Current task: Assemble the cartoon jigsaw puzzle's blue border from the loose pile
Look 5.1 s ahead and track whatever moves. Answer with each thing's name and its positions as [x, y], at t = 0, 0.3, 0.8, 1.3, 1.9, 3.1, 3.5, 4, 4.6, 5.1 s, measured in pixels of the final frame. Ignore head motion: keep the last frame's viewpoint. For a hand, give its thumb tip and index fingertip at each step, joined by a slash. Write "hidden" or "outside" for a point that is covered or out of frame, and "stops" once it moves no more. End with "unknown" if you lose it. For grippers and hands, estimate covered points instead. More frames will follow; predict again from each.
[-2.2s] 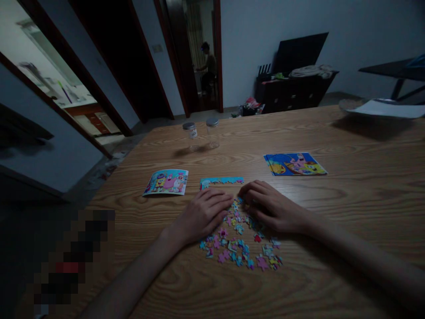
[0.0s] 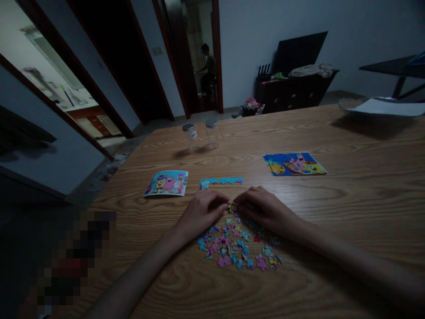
yellow patterned puzzle piece: [230, 206] [229, 205] [232, 203] [234, 203] [235, 205] [235, 202] hidden hidden hidden [222, 202]
light blue puzzle piece: [235, 206] [234, 205] [239, 198] [239, 198] [239, 200] [239, 199] [242, 194] [239, 198] [238, 203] [235, 203]
left hand: [228, 206]/[230, 202] [228, 200]/[229, 197] [230, 199]/[228, 197] [234, 201]/[231, 198] [233, 205]/[232, 198] [233, 208]/[234, 194] [236, 217]/[238, 212] [240, 231]/[243, 225] [233, 221]/[232, 214] [223, 201]/[221, 199]
right hand: [242, 208]/[237, 207] [241, 209]/[237, 206] [239, 210]/[236, 194] [238, 211]/[234, 196] [238, 213]/[233, 197] [240, 201]/[239, 199] [246, 193]/[248, 197] [244, 198]/[245, 201] [244, 202]/[243, 202] [245, 202]/[241, 204]

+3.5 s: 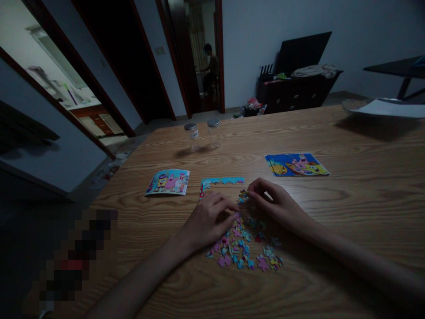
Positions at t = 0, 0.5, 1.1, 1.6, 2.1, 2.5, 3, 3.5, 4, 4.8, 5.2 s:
yellow patterned puzzle piece: hidden hidden hidden [222, 202] [222, 201] [223, 207] [224, 207] [223, 207] [225, 204] [232, 207] [228, 204]
light blue puzzle piece: [243, 194] [240, 198] [239, 203] [236, 203] [236, 205] [237, 201] [236, 202] [237, 203] [238, 203] [237, 205] [236, 208]
left hand: [237, 217]/[239, 212] [241, 231]/[243, 225] [234, 220]/[233, 214] [224, 200]/[222, 199] [222, 198]/[223, 197] [225, 202]/[226, 200] [223, 200]/[226, 199] [223, 202]/[227, 197] [223, 203]/[228, 201] [233, 218]/[227, 211] [227, 202]/[225, 203]
right hand: [247, 193]/[249, 197] [245, 198]/[246, 202] [246, 202]/[244, 202] [246, 202]/[242, 204] [247, 203]/[242, 205] [247, 200]/[243, 202] [247, 201]/[243, 204] [248, 202]/[243, 204] [248, 202]/[244, 204] [246, 204]/[241, 206] [242, 206]/[240, 209]

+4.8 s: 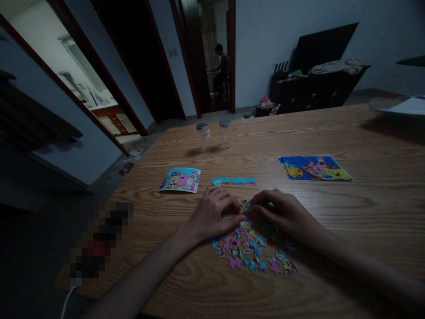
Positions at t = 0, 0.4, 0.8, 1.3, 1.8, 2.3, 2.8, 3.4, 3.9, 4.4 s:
left hand: [245, 219]/[238, 212] [238, 202]/[236, 204] [238, 202]/[239, 198] [215, 185]/[217, 185] [209, 182]/[207, 189] [217, 189]/[214, 195] [216, 189]/[214, 193] [213, 187]/[212, 194] [214, 188]/[212, 195] [211, 182]/[211, 184]
right hand: [258, 205]/[253, 207] [255, 207]/[252, 210] [266, 203]/[255, 199] [274, 197]/[268, 200] [269, 206]/[258, 200] [266, 206]/[257, 202] [269, 209]/[263, 208] [266, 234]/[271, 230] [266, 211]/[260, 205] [254, 208]/[250, 203]

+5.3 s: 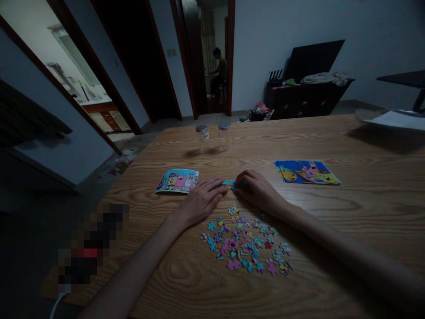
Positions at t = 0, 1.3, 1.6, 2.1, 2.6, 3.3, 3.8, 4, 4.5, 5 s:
white and pink puzzle piece: [264, 209] [264, 209] [264, 209] [264, 209] [264, 209] [264, 209] [261, 207] [258, 206] [256, 207] [256, 198]
left hand: [221, 196]/[229, 189] [230, 209]/[233, 190] [233, 208]/[234, 190] [235, 206]/[233, 188] [235, 207]/[233, 190] [226, 196]/[232, 188] [218, 189]/[224, 184] [218, 189]/[223, 183] [219, 191]/[223, 184] [223, 194]/[229, 190]
right hand: [235, 189]/[235, 187] [240, 196]/[231, 193] [240, 195]/[231, 195] [240, 198]/[233, 198] [277, 189]/[270, 191] [273, 209]/[259, 206] [262, 210]/[256, 206] [261, 209]/[257, 207] [259, 209]/[256, 205] [260, 199]/[259, 198]

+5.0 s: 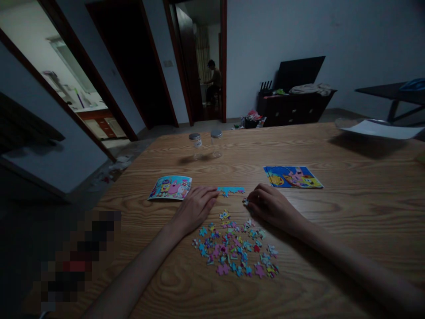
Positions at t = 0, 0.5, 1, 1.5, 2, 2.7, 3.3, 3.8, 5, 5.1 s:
left hand: [215, 199]/[221, 195] [215, 200]/[221, 196] [216, 202]/[221, 196] [214, 202]/[220, 199] [215, 203]/[220, 199] [216, 203]/[220, 202] [217, 206]/[221, 205] [217, 207]/[219, 206] [204, 202]/[208, 204] [207, 206]/[211, 208]
right hand: [250, 203]/[249, 203] [248, 202]/[248, 201] [255, 209]/[242, 205] [260, 201]/[248, 194] [259, 210]/[245, 208] [261, 215]/[260, 215] [253, 214]/[252, 217] [267, 201]/[269, 207] [263, 222]/[261, 224] [265, 234]/[262, 234]

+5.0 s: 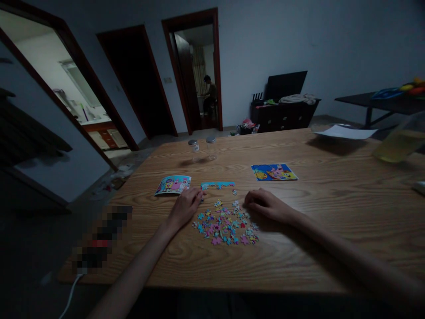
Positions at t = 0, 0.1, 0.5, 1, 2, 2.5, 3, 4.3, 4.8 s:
left hand: [202, 193]/[205, 195] [204, 195]/[207, 199] [202, 194]/[205, 197] [197, 199]/[202, 203] [191, 226]/[189, 218] [220, 192]/[216, 188] [228, 181]/[230, 178] [228, 190]/[234, 188] [228, 190]/[233, 188]
right hand: [248, 205]/[248, 208] [248, 213]/[247, 214] [258, 217]/[249, 216] [262, 195]/[260, 199] [249, 199]/[239, 194] [245, 208]/[234, 200] [246, 209]/[235, 199] [239, 196]/[229, 192] [239, 197]/[230, 192]

